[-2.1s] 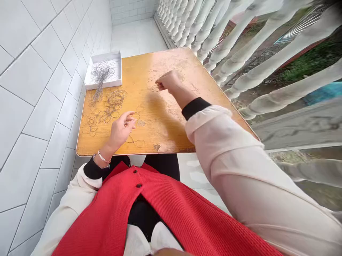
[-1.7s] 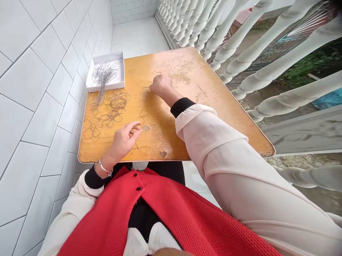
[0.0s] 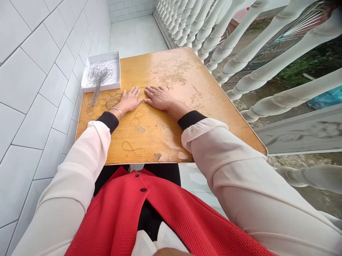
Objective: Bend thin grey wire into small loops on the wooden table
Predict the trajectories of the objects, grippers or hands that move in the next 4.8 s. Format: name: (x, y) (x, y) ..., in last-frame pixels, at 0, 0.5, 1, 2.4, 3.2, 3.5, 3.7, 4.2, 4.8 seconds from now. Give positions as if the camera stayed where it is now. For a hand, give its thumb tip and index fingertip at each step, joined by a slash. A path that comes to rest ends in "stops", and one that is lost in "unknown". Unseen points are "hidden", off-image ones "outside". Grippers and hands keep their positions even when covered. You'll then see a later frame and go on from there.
thin grey wire strand: (136, 121) (136, 121) (138, 116) (158, 128) (147, 135) (151, 126) (153, 123) (157, 120) (162, 118)
left hand: (143, 99)/(140, 89) (134, 84)/(131, 76) (127, 119)/(126, 117) (137, 138)/(136, 142) (142, 131)/(145, 136) (145, 140)/(148, 144) (145, 144)/(148, 147) (143, 142)/(145, 144) (144, 145)/(147, 140)
right hand: (144, 99)/(144, 90) (151, 92)/(150, 86) (138, 105)/(139, 106) (179, 93)/(193, 83) (143, 123)/(140, 123) (146, 116)/(144, 119) (148, 110)/(146, 115) (154, 104)/(149, 108) (155, 107)/(152, 110)

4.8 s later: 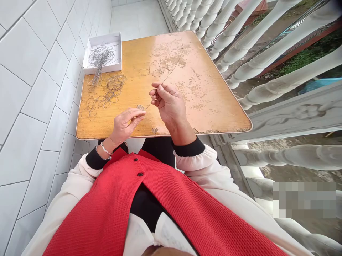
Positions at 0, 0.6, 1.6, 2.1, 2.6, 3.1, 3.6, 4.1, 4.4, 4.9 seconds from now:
thin grey wire strand: (161, 85) (161, 85) (155, 96) (150, 99) (153, 92) (148, 93) (156, 88) (161, 87) (156, 89) (149, 91)
left hand: (144, 117)/(147, 114) (129, 101)/(131, 101) (129, 86)/(131, 69) (143, 62)/(145, 60) (142, 69)/(137, 76) (146, 71)/(140, 76) (147, 118)/(151, 112) (127, 97)/(139, 99) (135, 94)/(139, 96) (140, 92)/(143, 98)
right hand: (155, 82)/(152, 87) (159, 79)/(154, 83) (151, 94)/(150, 98) (145, 102)/(144, 106) (146, 92)/(146, 97) (143, 93)/(143, 99) (150, 86)/(148, 91) (161, 81)/(153, 82) (151, 87)/(146, 99) (143, 94)/(140, 91)

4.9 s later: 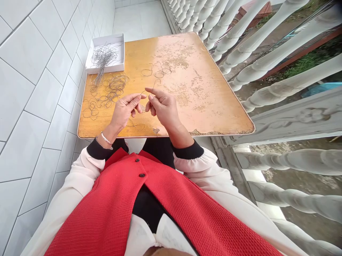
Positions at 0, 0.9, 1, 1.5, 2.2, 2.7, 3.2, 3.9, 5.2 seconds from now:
thin grey wire strand: (151, 91) (146, 98) (146, 98) (146, 100) (147, 98) (152, 95) (151, 95) (150, 95) (145, 99)
left hand: (143, 92)/(145, 98) (147, 102)/(145, 109) (147, 102)/(145, 109) (137, 97)/(143, 83) (143, 90)/(141, 95) (138, 86)/(138, 93) (139, 100)/(145, 94) (137, 100)/(144, 102) (125, 85)/(129, 96)
right hand: (145, 94)/(142, 91) (143, 100)/(137, 100) (145, 98)/(136, 101) (143, 98)/(141, 109) (144, 95)/(141, 104) (150, 89)/(144, 101) (150, 91)/(143, 95) (147, 92)/(143, 98) (145, 102)/(140, 103)

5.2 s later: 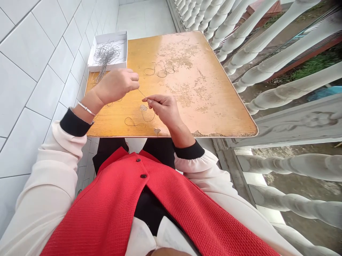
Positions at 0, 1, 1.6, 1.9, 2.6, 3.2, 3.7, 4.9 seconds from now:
thin grey wire strand: (146, 99) (149, 94) (149, 93) (151, 91) (147, 90) (153, 87) (152, 89) (153, 90)
left hand: (127, 84)/(131, 95) (134, 81)/(137, 87) (141, 84)/(135, 89) unknown
right hand: (147, 101)/(142, 102) (147, 96)/(143, 98) (146, 93)/(143, 97) (149, 91)/(144, 94) (148, 94)/(142, 96) (150, 86)/(147, 89) (148, 91)/(146, 91) (149, 90)/(150, 99)

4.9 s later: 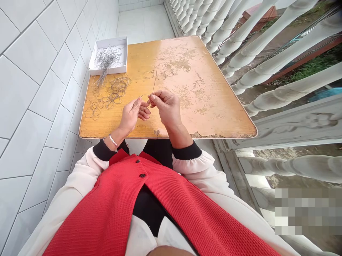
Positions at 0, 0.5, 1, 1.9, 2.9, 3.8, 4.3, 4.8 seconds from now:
thin grey wire strand: (152, 92) (152, 94) (151, 94) (145, 96) (152, 93) (146, 96) (151, 93) (153, 94)
left hand: (140, 92)/(148, 105) (144, 94)/(146, 102) (146, 97)/(144, 93) (144, 76)/(141, 79) (153, 117)/(149, 93) (147, 113)/(143, 96) (147, 105)/(146, 91) (138, 96)/(140, 99)
right hand: (148, 93)/(149, 101) (148, 95)/(147, 99) (149, 95)/(146, 98) (143, 99)/(143, 101) (149, 95)/(150, 97) (145, 100)/(144, 102) stops

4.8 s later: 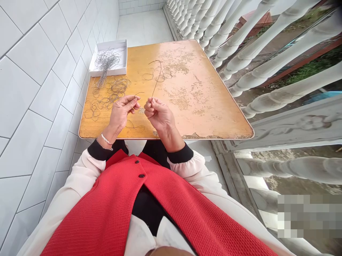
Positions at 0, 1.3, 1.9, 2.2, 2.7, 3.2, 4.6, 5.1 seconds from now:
left hand: (138, 98)/(139, 101) (139, 96)/(141, 104) (141, 97)/(139, 110) (140, 98)/(140, 109) (142, 96)/(140, 108) (145, 99)/(141, 110) (143, 98)/(147, 103) (143, 94)/(143, 100)
right hand: (145, 99)/(147, 102) (149, 92)/(147, 96) (143, 105)/(140, 100) (144, 103)/(140, 100) (144, 100)/(141, 100) (144, 100)/(144, 103) (147, 98)/(148, 104) (145, 99)/(147, 105)

